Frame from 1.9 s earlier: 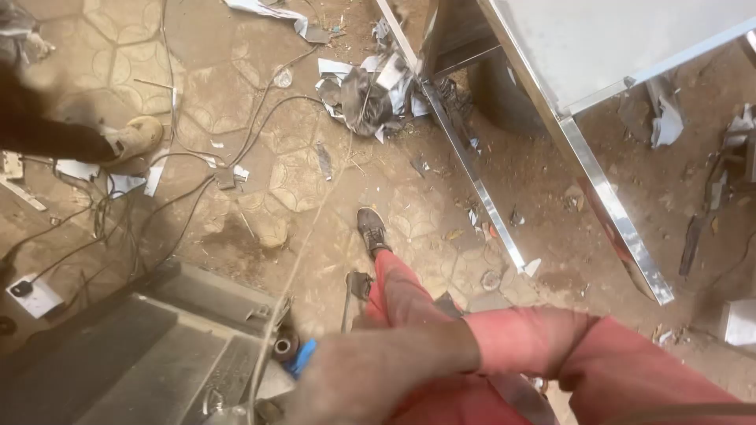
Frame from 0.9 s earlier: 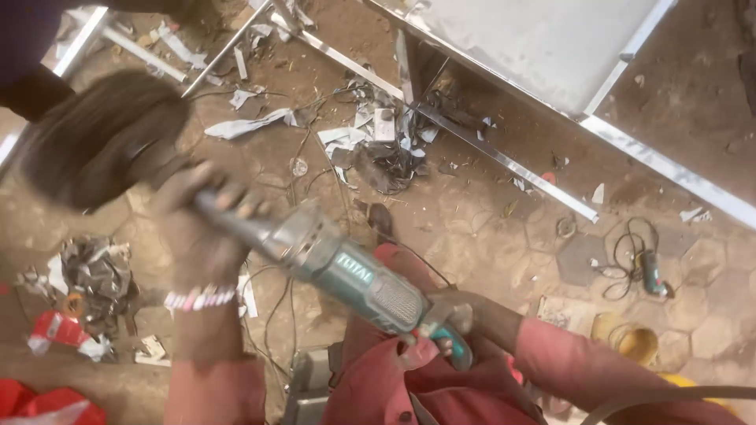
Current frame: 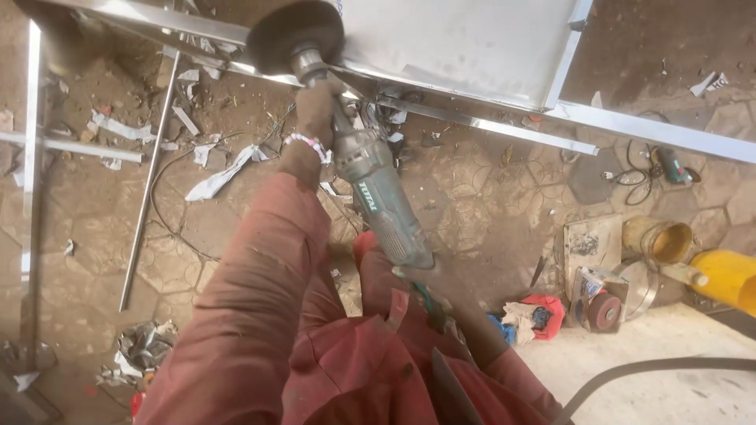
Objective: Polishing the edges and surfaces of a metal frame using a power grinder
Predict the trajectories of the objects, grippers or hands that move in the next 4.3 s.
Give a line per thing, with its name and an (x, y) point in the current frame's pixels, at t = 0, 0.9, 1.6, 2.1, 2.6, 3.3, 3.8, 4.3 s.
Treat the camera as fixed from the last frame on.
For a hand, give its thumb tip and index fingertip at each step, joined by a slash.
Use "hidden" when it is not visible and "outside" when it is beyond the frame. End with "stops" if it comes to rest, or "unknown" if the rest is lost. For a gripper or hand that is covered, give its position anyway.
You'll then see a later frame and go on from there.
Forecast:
teal straight grinder with buffing wheel: (361, 163) (371, 191) (409, 203) (426, 220) (460, 225) (341, 170) (394, 143) (327, 169)
left hand: (348, 92)/(344, 93) (388, 115)/(385, 113) (427, 133)/(422, 130) (449, 147)/(442, 147) (482, 146)/(479, 155) (333, 95)/(328, 95) (364, 73)/(356, 79) (319, 96)/(311, 100)
right hand: (395, 266)/(410, 277) (366, 304)/(373, 313) (394, 316)/(404, 332) (409, 331)/(412, 343) (421, 333)/(429, 352) (360, 281)/(374, 286) (444, 260)/(463, 264) (359, 283)/(371, 282)

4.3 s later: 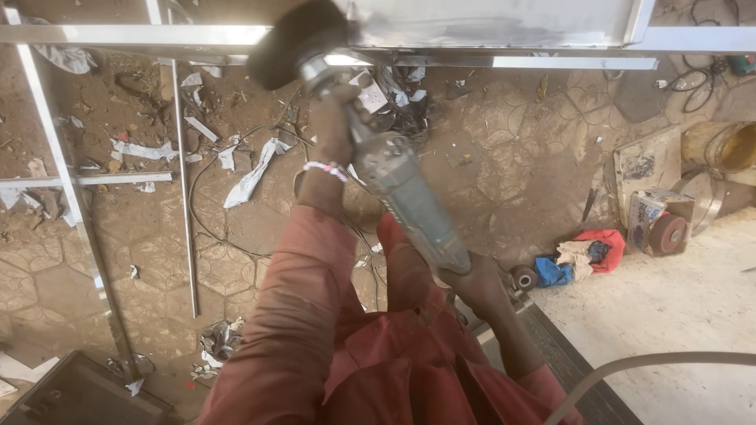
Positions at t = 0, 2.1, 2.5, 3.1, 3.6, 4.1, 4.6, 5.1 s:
teal straight grinder with buffing wheel: (384, 165) (254, 255) (241, 271) (252, 285) (253, 279) (245, 276) (290, 272) (358, 203)
green polishing compound block: hidden hidden (369, 118) (352, 26) (356, 35) (348, 49) hidden hidden
left hand: (362, 89)/(355, 96) (185, 218)/(169, 214) (175, 245)/(160, 246) (193, 271)/(185, 277) (192, 261)/(184, 265) (190, 261)/(182, 263) (238, 206)/(246, 192) (333, 116)/(317, 102)

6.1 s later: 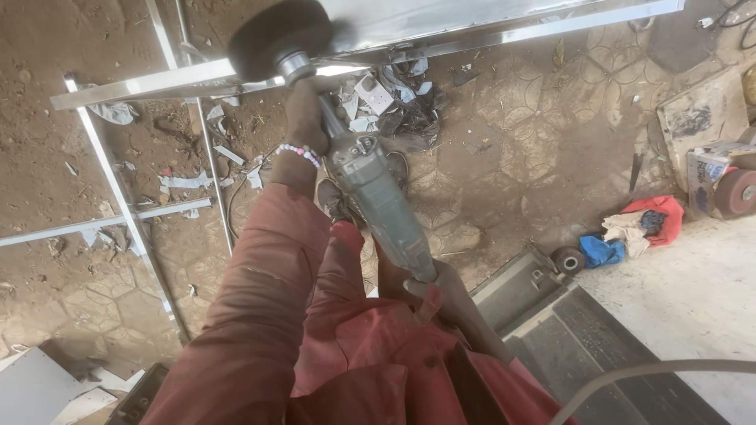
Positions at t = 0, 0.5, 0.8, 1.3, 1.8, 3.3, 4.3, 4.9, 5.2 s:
teal straight grinder with buffing wheel: (359, 165) (426, 172) (344, 169) (417, 174) (503, 169) (347, 173) (319, 178) (308, 179) (348, 181)
left hand: (344, 88)/(335, 88) (412, 82)/(406, 81) (322, 92)/(311, 94) (398, 93)/(390, 93) (501, 68)/(506, 72) (330, 98)/(331, 95) (300, 111)/(302, 107) (289, 106)/(293, 103) (337, 100)/(337, 98)
right hand: (408, 286)/(421, 284) (452, 294)/(460, 298) (398, 281)/(407, 274) (451, 297)/(462, 299) (497, 303)/(510, 314) (383, 303)/(400, 306) (349, 309)/(360, 315) (330, 311)/(334, 312) (365, 308)/(376, 320)

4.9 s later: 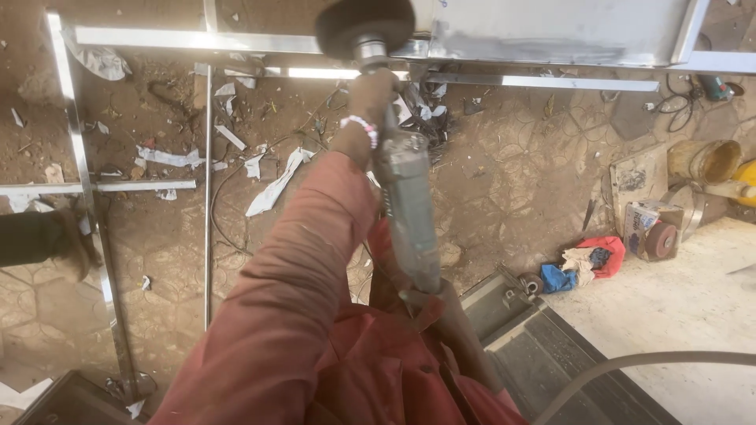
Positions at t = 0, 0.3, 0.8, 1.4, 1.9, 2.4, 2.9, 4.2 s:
teal straight grinder with buffing wheel: (402, 163) (447, 170) (484, 182) (409, 166) (566, 188) (437, 170) (513, 189) (452, 177)
left hand: (395, 91)/(392, 89) (454, 94)/(450, 92) (494, 101)/(489, 98) (411, 98)/(397, 91) (604, 114)/(596, 107) (445, 89)/(428, 85) (536, 110)/(520, 106) (475, 98)/(462, 100)
right hand: (403, 296)/(406, 297) (437, 296)/(450, 307) (455, 301)/(470, 310) (415, 291)/(419, 290) (509, 303)/(521, 312) (465, 271)/(457, 275) (496, 302)/(503, 303) (460, 294)/(465, 289)

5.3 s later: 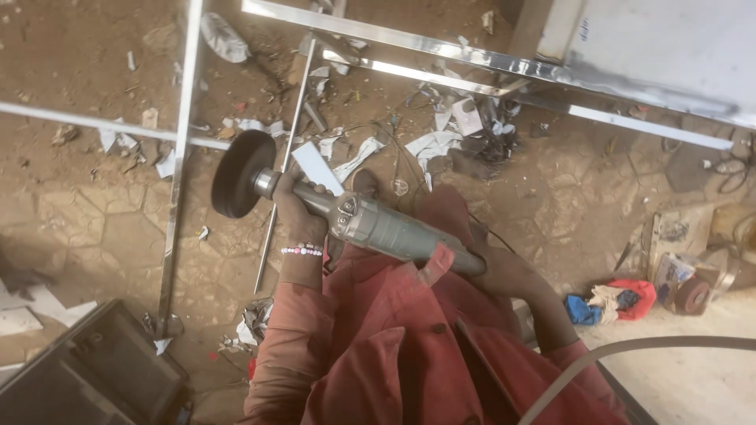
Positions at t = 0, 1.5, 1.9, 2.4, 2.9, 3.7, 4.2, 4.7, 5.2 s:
teal straight grinder with buffing wheel: (357, 221) (166, 2) outside outside outside outside outside outside outside
left hand: (300, 169)/(301, 177) outside outside outside outside outside outside outside outside
right hand: (461, 276)/(462, 254) (264, 61)/(299, 62) outside outside outside outside outside outside outside

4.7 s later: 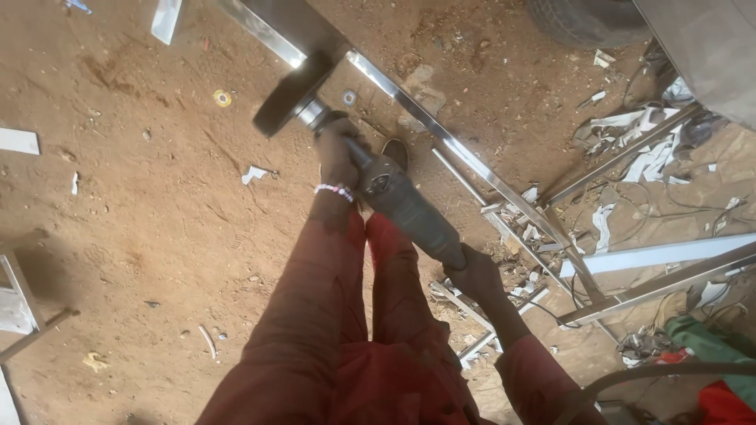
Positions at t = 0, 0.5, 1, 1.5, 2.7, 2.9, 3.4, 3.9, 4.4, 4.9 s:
teal straight grinder with buffing wheel: (384, 189) (390, 189) (389, 193) (366, 212) (302, 237) (296, 237) (316, 239) (369, 206) (410, 178) (388, 187)
left hand: (362, 129)/(350, 119) (361, 132)/(350, 123) (364, 125)/(352, 122) (337, 133)/(336, 134) (249, 181)/(255, 174) (238, 182)/(247, 175) (269, 170)/(283, 168) (301, 127)/(315, 140) (368, 81)/(361, 96) (343, 100)/(337, 111)
right hand: (446, 265)/(454, 256) (456, 262)/(465, 254) (441, 272)/(453, 263) (431, 228)/(431, 207) (316, 77)/(313, 72) (320, 77)/(318, 77) (288, 188)/(287, 176) (436, 280)/(452, 242) (459, 262)/(480, 254) (451, 258)/(462, 246)

